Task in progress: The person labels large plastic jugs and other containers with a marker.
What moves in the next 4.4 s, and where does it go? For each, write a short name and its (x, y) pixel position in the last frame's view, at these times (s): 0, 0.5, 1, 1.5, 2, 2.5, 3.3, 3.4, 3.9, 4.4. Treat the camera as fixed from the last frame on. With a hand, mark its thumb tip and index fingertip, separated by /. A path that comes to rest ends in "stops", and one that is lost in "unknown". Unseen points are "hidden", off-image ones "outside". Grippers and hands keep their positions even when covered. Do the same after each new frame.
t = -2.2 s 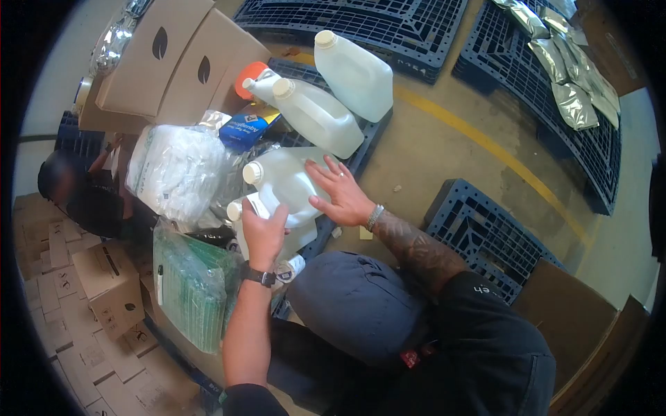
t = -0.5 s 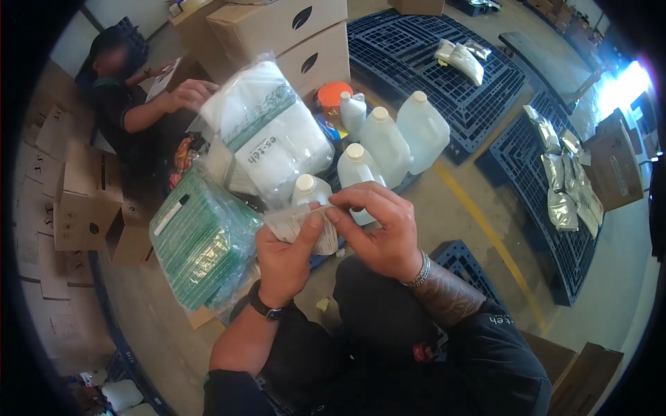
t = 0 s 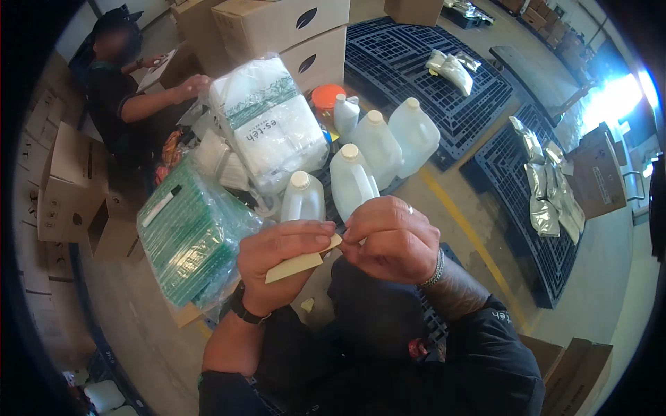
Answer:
white printed sticker label: (297, 265) (300, 276) (301, 284) (304, 289) (305, 289) (302, 260) (335, 272) (336, 266) (423, 157) (429, 197)
white printed sticker label: hidden hidden hidden hidden hidden hidden (286, 237) (285, 235) (275, 198) hidden
left hand: (326, 252)/(327, 237) (322, 263)/(324, 244) (319, 266)/(320, 248) (320, 270)/(323, 252) (322, 268)/(324, 250) (324, 251)/(319, 239) (320, 239)/(324, 225) (318, 235)/(322, 223) (301, 197)/(307, 200) (378, 195)/(375, 190)
right hand: (349, 242)/(358, 238) (348, 252)/(352, 250) (337, 242)/(364, 253) (336, 245)/(366, 257) (338, 246)/(366, 263) (339, 236)/(371, 251) (334, 241)/(347, 242) (339, 239)/(345, 233) (433, 168)/(432, 159) (442, 198)/(439, 191)

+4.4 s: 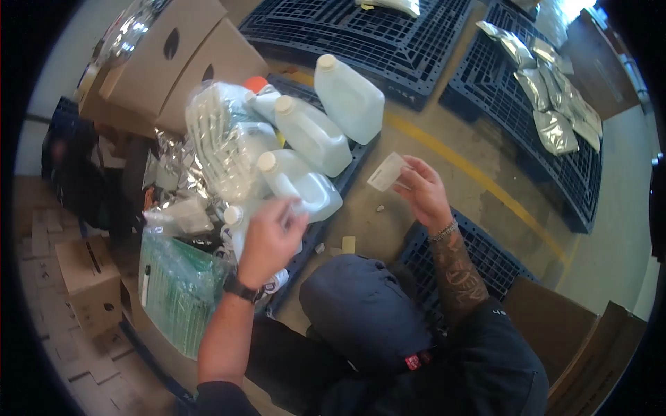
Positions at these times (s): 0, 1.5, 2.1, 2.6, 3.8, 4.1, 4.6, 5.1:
translucent plastic jug with white cap: (314, 136) (298, 153) (297, 153) (296, 152) (296, 149) (297, 149) (293, 151) (299, 149)
white printed sticker label: (386, 172) (311, 134) (310, 134) (310, 135) (311, 141) stops
left hand: (299, 214)/(298, 206) (303, 173)/(301, 168) stops
right hand: (403, 168)/(399, 159) (317, 127)/(320, 125) (314, 129)/(318, 125) (313, 129)/(317, 128) (318, 144)/(325, 151) (333, 149)/(340, 145) (303, 131)/(302, 127) (330, 169)/(339, 154)

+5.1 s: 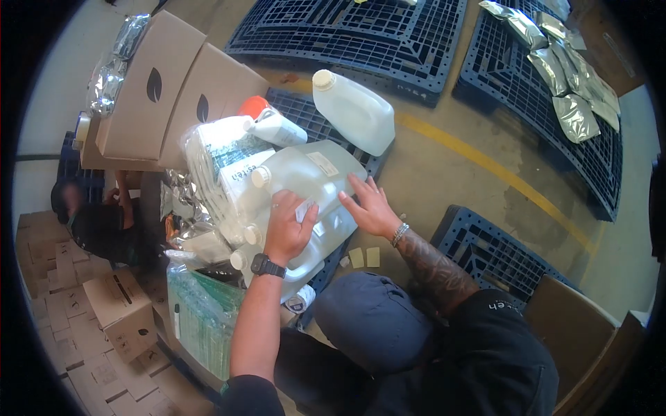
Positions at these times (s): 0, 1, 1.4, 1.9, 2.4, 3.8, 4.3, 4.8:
translucent plastic jug with white cap: (308, 177) (322, 158) stops
white printed sticker label: (304, 210) (314, 225) (293, 281) (265, 394) outside outside outside outside
left hand: (317, 209)/(310, 207) (334, 230)/(337, 215) (315, 282)/(308, 261) (269, 380)/(256, 393) (251, 414)/outside outside stops
right hand: (342, 197)/(351, 175) (350, 219)/(352, 201) (320, 276)/(316, 256) (293, 381)/outside outside outside outside outside

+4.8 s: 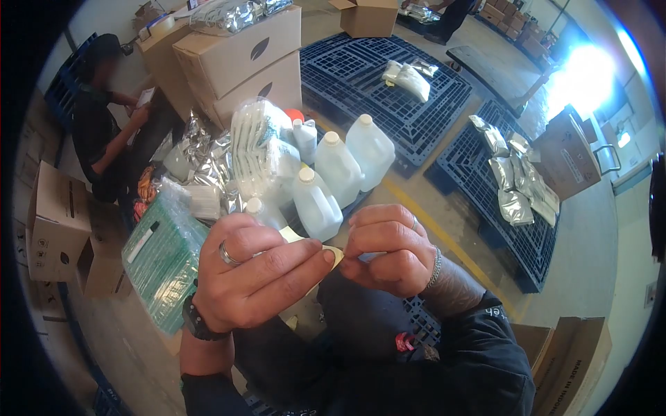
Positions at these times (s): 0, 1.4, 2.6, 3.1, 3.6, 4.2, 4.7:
white printed sticker label: (318, 256) (388, 195) (377, 154) (371, 151) (371, 150) hidden hidden
left hand: (301, 276)/(321, 258) (314, 273)/(307, 272) (376, 163)/(375, 149) (377, 163)/(375, 149) (377, 163)/(374, 149) (379, 163)/(375, 148) (391, 153)/(388, 137)
right hand: (347, 262)/(358, 259) (398, 197)/(399, 186) (385, 153)/(379, 150) (377, 151)/(372, 148) (375, 149)/(374, 149) (384, 146)/(376, 146) (392, 164)/(392, 155)

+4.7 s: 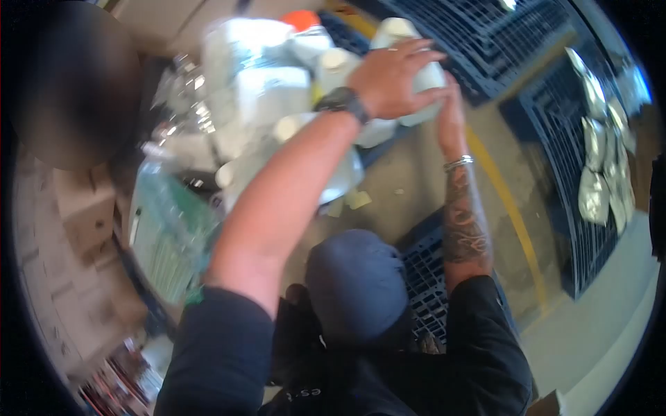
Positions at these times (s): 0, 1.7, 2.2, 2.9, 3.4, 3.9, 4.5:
translucent plastic jug with white cap: (411, 73) hidden hidden hidden (400, 87) stops
white marker with black cap: hidden hidden hidden (211, 239) (200, 252) (189, 229) (184, 237)
left hand: (442, 93)/(439, 62) (165, 308)/(156, 275) (197, 272)/(185, 260) (194, 254)/(194, 252) (128, 238)/(140, 233) (143, 240)/(144, 224) (154, 260)/(147, 249)
right hand: (449, 99)/(452, 82) (159, 330)/(148, 313) (162, 300)/(182, 280) (173, 315)/(179, 305) (169, 278)/(185, 270) (175, 271)/(194, 254) (174, 274)/(185, 259)

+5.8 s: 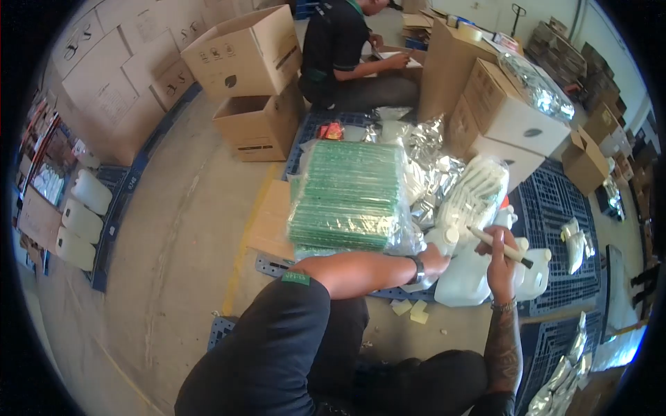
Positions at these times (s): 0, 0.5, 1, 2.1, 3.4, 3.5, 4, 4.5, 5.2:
translucent plastic jug with white cap: (431, 260) (422, 269) (416, 267) (423, 273) (409, 255) stops
white marker with black cap: (501, 248) (516, 289) (447, 319) (449, 344) (433, 285) (434, 285) (436, 286) stops
left hand: (450, 256)/(433, 254) (423, 261)/(422, 262) (416, 252)/(415, 253) (453, 261)/(435, 253) (437, 225)/(422, 222) stops
right hand: (498, 231)/(484, 234) (506, 275)/(497, 272) (442, 307)/(437, 301) (445, 331)/(444, 325) (426, 270)/(425, 269) (428, 270)/(427, 270) (429, 270)/(429, 270) (431, 270)/(430, 272) (434, 275)/(430, 274)

